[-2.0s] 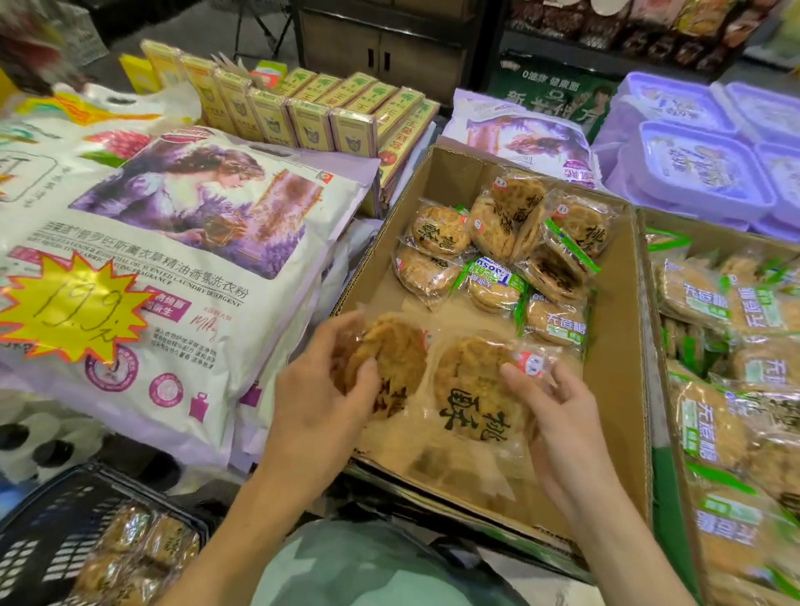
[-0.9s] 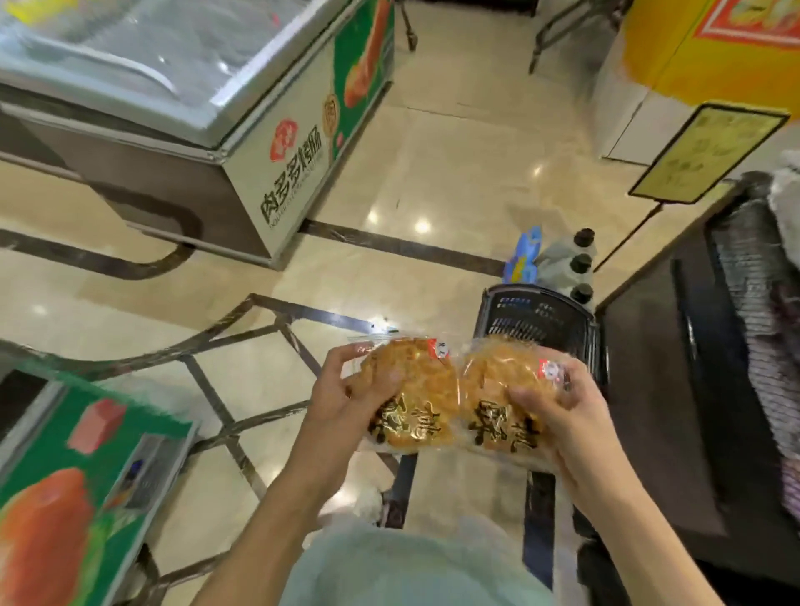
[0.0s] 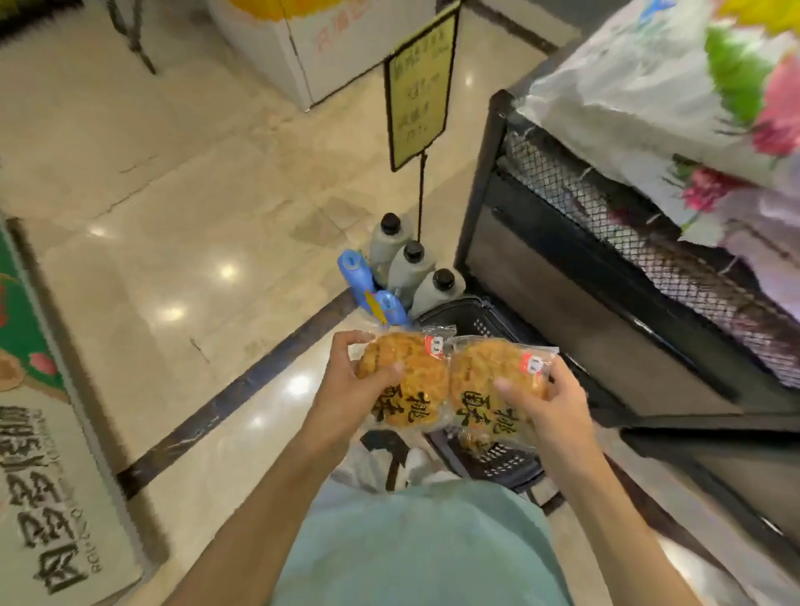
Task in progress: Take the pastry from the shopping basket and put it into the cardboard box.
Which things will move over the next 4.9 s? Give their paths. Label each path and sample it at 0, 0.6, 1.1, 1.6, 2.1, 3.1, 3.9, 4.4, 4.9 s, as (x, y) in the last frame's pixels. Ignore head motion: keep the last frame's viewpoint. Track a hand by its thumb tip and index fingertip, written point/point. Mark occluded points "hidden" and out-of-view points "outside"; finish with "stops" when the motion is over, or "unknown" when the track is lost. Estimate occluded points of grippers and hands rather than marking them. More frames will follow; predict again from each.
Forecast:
clear-wrapped pastry with red label: (405, 379) (443, 317) (454, 356) (450, 356) (457, 357) (483, 345) hidden hidden hidden
clear-wrapped pastry with red label: (496, 387) (478, 380) (478, 390) (475, 373) (476, 377) (497, 365) hidden hidden hidden
left hand: (405, 363)/(380, 339) (449, 314)/(444, 294) (459, 355)/(456, 342) (442, 352)/(432, 357) (453, 371)/(449, 377) (477, 363)/(486, 344) outside outside outside
right hand: (492, 383)/(508, 359) (474, 387)/(496, 390) (471, 391)/(482, 385) (473, 381)/(492, 362) (471, 394)/(489, 365) (495, 389)/(512, 389) unknown

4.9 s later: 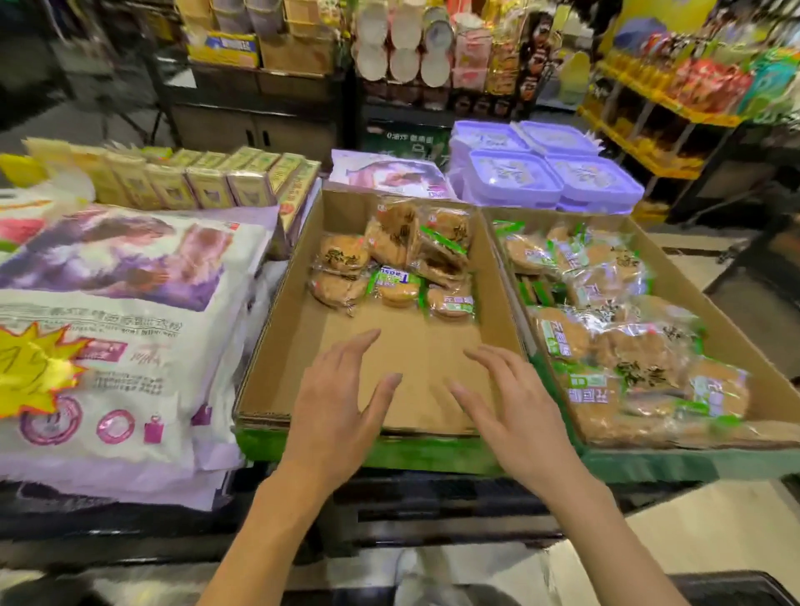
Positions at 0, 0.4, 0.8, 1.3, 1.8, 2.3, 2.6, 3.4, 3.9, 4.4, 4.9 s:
green-edged pastry packet with blue Taosu lettering: (396, 286) (396, 286) (396, 286) (396, 282) (396, 291) (395, 302) (381, 283) (726, 561) outside outside outside
green-edged sugar-free pastry packet: (441, 254) (441, 254) (428, 250) (435, 262) (435, 271) (434, 281) (446, 278) outside outside outside outside
left hand: (394, 371)/(375, 330) (399, 279)/(381, 257) (393, 259)/(381, 245) (396, 274)/(389, 251) (401, 299)/(386, 268) (403, 314)/(383, 282) (390, 281)/(371, 262) outside/(756, 526) outside outside outside
right hand: (455, 386)/(462, 352) (453, 264)/(462, 245) (437, 258)/(437, 240) (434, 294)/(433, 281) (430, 283)/(462, 268) (433, 290)/(451, 274) (448, 286)/(465, 268) outside outside outside outside

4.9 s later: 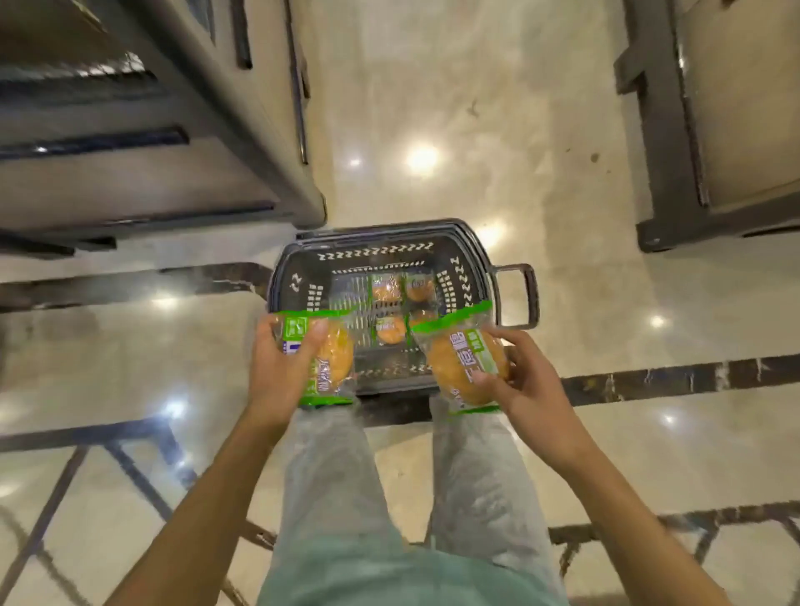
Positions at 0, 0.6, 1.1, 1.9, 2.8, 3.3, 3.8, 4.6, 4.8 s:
green-edged pastry packet with blue Taosu lettering: (318, 356) (332, 329) (336, 338) (323, 327) (339, 291) (340, 290) (344, 291) outside hidden
green-edged sugar-free pastry packet: (464, 360) (365, 321) (352, 326) (348, 340) (345, 333) (345, 333) (345, 333) (345, 333) hidden
left hand: (332, 319)/(302, 316) (337, 318)/(321, 313) (342, 322)/(325, 316) (332, 317)/(311, 308) (344, 300)/(335, 277) stops
right hand: (475, 378)/(480, 335) (370, 325)/(365, 310) (361, 330)/(345, 307) (353, 325)/(346, 315) (391, 319)/(391, 302) (394, 313)/(394, 294) (382, 309)/(384, 289) unknown

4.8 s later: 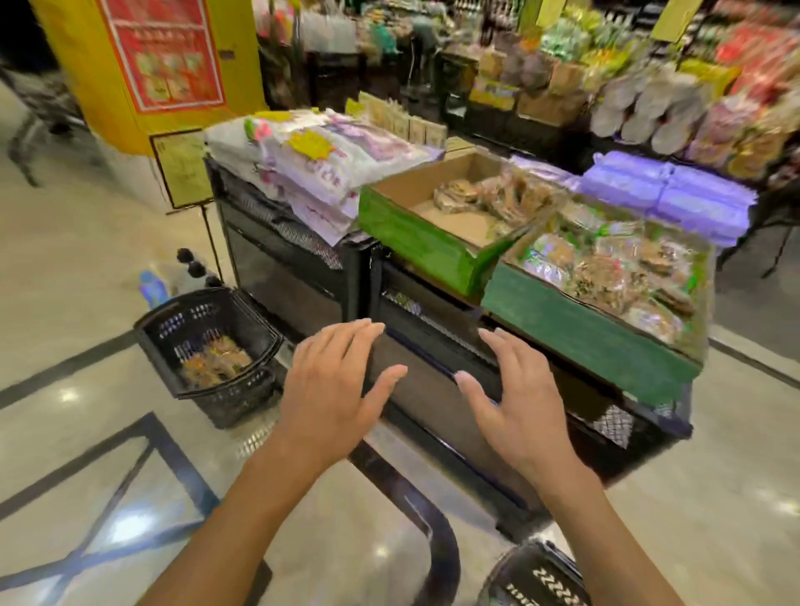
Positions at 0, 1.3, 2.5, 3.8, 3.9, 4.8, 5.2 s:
clear-wrapped pastry with red label: hidden (436, 167) (458, 176) (259, 130) (187, 156) (72, 221) (170, 279)
clear-wrapped pastry with red label: hidden (446, 152) (491, 167) (276, 151) (256, 150) (123, 219) (186, 285)
left hand: (398, 363)/(379, 329) (429, 167)/(429, 166) (464, 178)/(462, 172) (257, 131)/(245, 122) (183, 153)/(166, 148) (72, 221)/(66, 208) (171, 278)/(177, 271)
right hand: (462, 371)/(479, 334) (446, 181)/(460, 180) (498, 183)/(511, 181) unknown

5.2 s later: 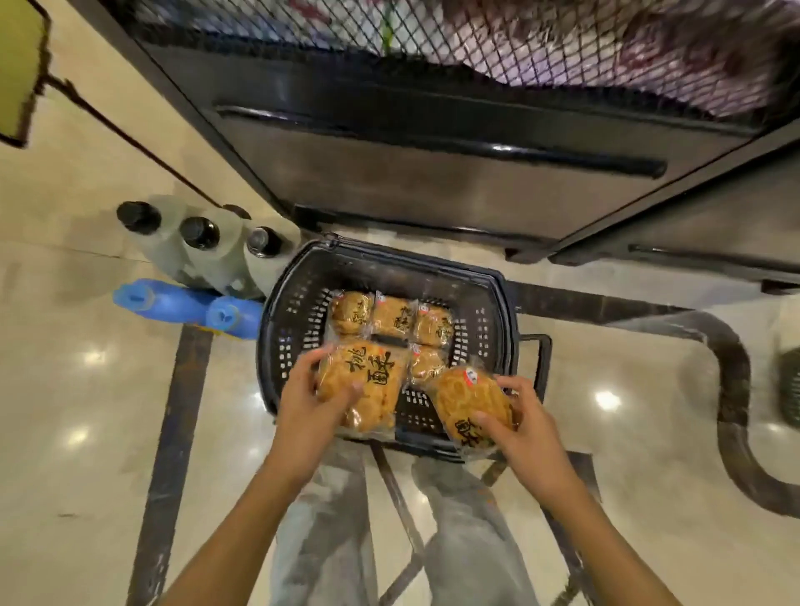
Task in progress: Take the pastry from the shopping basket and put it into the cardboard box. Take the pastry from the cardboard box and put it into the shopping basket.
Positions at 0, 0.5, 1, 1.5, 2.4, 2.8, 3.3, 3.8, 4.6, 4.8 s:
clear-wrapped pastry with red label: (362, 385) (357, 359) (367, 359) (399, 366) (434, 371) (507, 473) hidden hidden hidden hidden
clear-wrapped pastry with red label: (471, 407) (419, 336) (422, 329) (426, 327) (461, 352) (461, 352) hidden hidden hidden hidden
left hand: (365, 384)/(342, 351) (359, 359)/(358, 338) (368, 359)/(372, 337) (400, 366)/(407, 345) (429, 386)/(437, 356) (538, 454)/(514, 412) unknown
right hand: (472, 419)/(488, 385) (427, 341)/(430, 328) (419, 352)/(420, 315) (428, 335)/(434, 306) (464, 381)/(465, 366) (619, 511)/(609, 481) unknown

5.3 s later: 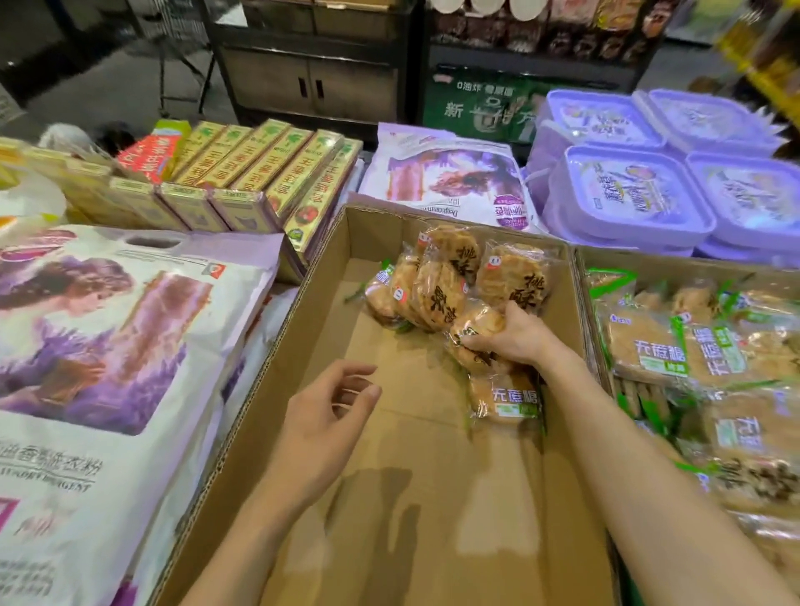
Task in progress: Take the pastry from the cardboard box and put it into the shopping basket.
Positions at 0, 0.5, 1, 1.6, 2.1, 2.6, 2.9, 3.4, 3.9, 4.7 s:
clear-wrapped pastry with red label: (439, 295) (444, 306) (428, 311) outside hidden hidden hidden outside outside outside
clear-wrapped pastry with red label: (478, 336) (493, 361) (501, 413) outside hidden hidden hidden outside outside outside
left hand: (377, 389)/(380, 376) (461, 285)/(423, 259) (437, 317)/(412, 282) outside unknown
right hand: (453, 340)/(496, 311) (493, 359)/(527, 326) (520, 401)/(536, 384) (302, 601)/(318, 477) unknown

